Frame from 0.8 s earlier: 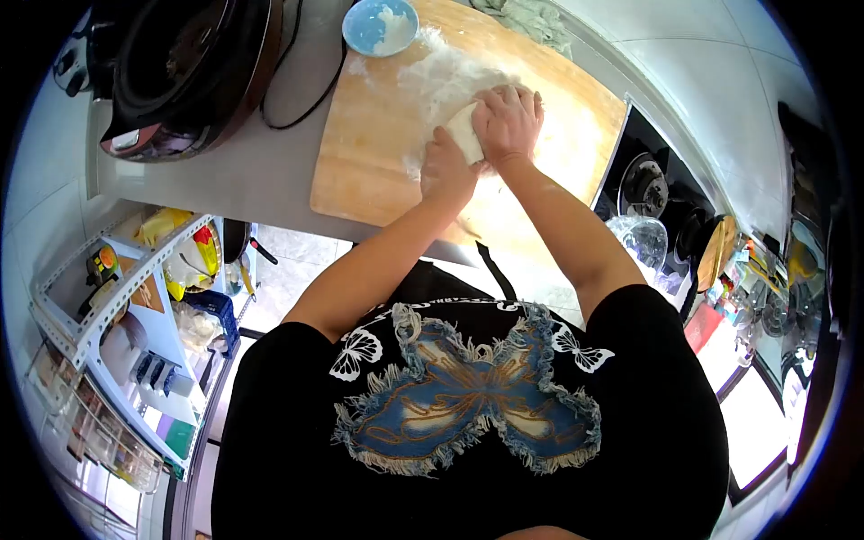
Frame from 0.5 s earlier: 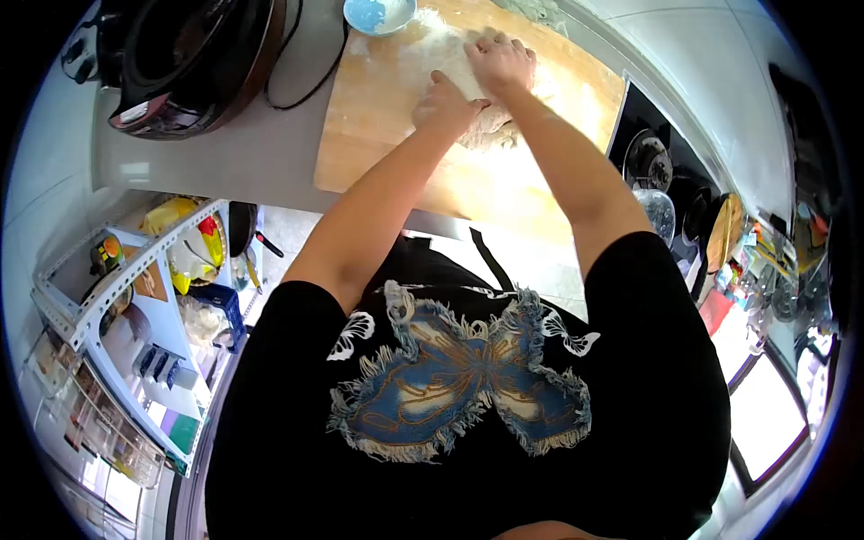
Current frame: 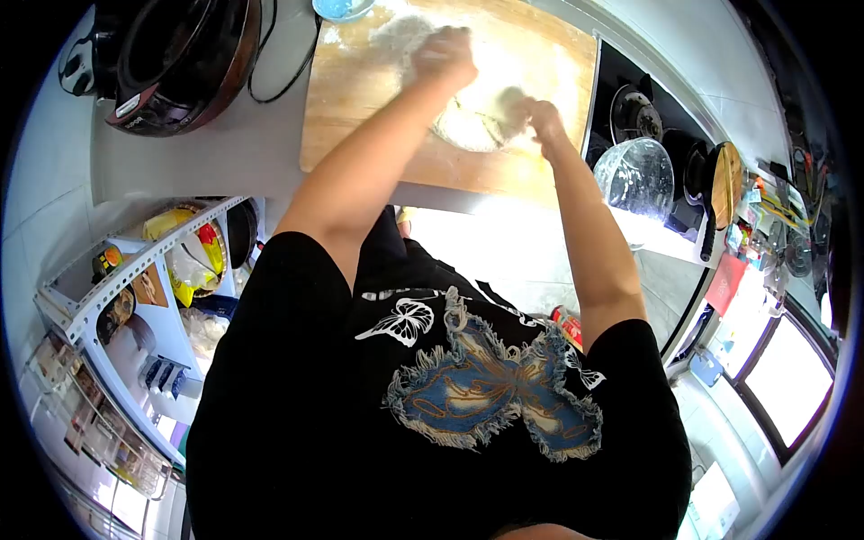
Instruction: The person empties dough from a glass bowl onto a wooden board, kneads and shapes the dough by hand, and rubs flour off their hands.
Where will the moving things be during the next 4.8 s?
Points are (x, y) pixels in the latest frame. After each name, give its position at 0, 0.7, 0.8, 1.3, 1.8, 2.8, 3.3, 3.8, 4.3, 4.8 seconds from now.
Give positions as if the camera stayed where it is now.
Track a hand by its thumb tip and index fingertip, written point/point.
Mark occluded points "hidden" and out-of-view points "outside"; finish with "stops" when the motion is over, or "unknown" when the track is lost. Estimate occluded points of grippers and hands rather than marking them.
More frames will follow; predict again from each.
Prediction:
white dough lump: (479, 108) (461, 64) (462, 54) (482, 114) (457, 70) (467, 50) (508, 87) (475, 26) (499, 65) (499, 65)
left hand: (485, 84)/(458, 45) (477, 117)/(444, 70) (473, 98)/(441, 60) (508, 152)/(474, 98) (460, 77)/(426, 68) (473, 57)/(427, 47) (522, 152)/(485, 89) (492, 67)/(446, 51) (455, 41)/(429, 12) (430, 174)/(427, 136)
right hand: (525, 84)/(528, 85) (482, 63)/(478, 59) (480, 47)/(479, 48) (509, 97)/(506, 87) (455, 35)/(460, 35) (472, 15)/(478, 14) (529, 95)/(525, 87) (486, 11)/(489, 12) (542, 131)/(572, 116) (492, 125)/(520, 105)

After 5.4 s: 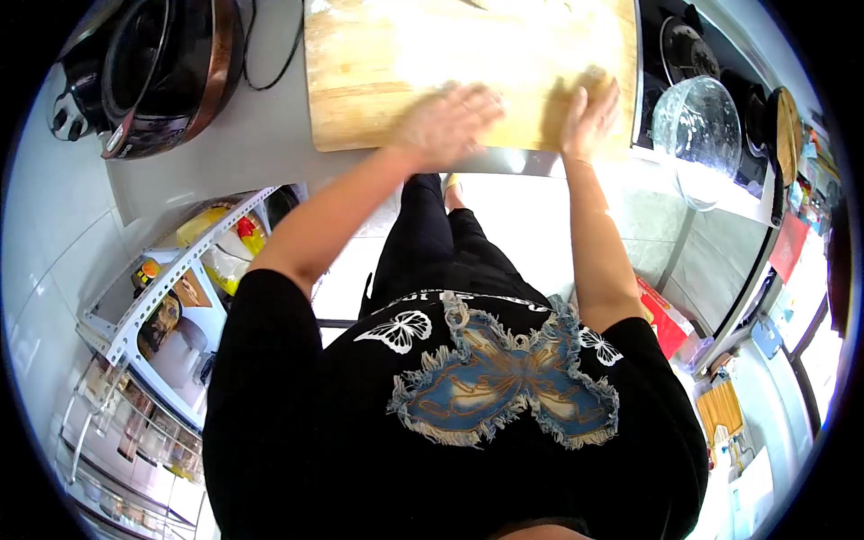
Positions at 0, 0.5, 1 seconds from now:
left hand: (484, 140)/(503, 105) (426, 78)/(396, 50) (459, 37)/(484, 43)
right hand: (579, 87)/(616, 81) (584, 72)/(549, 47) (527, 35)/(516, 17)

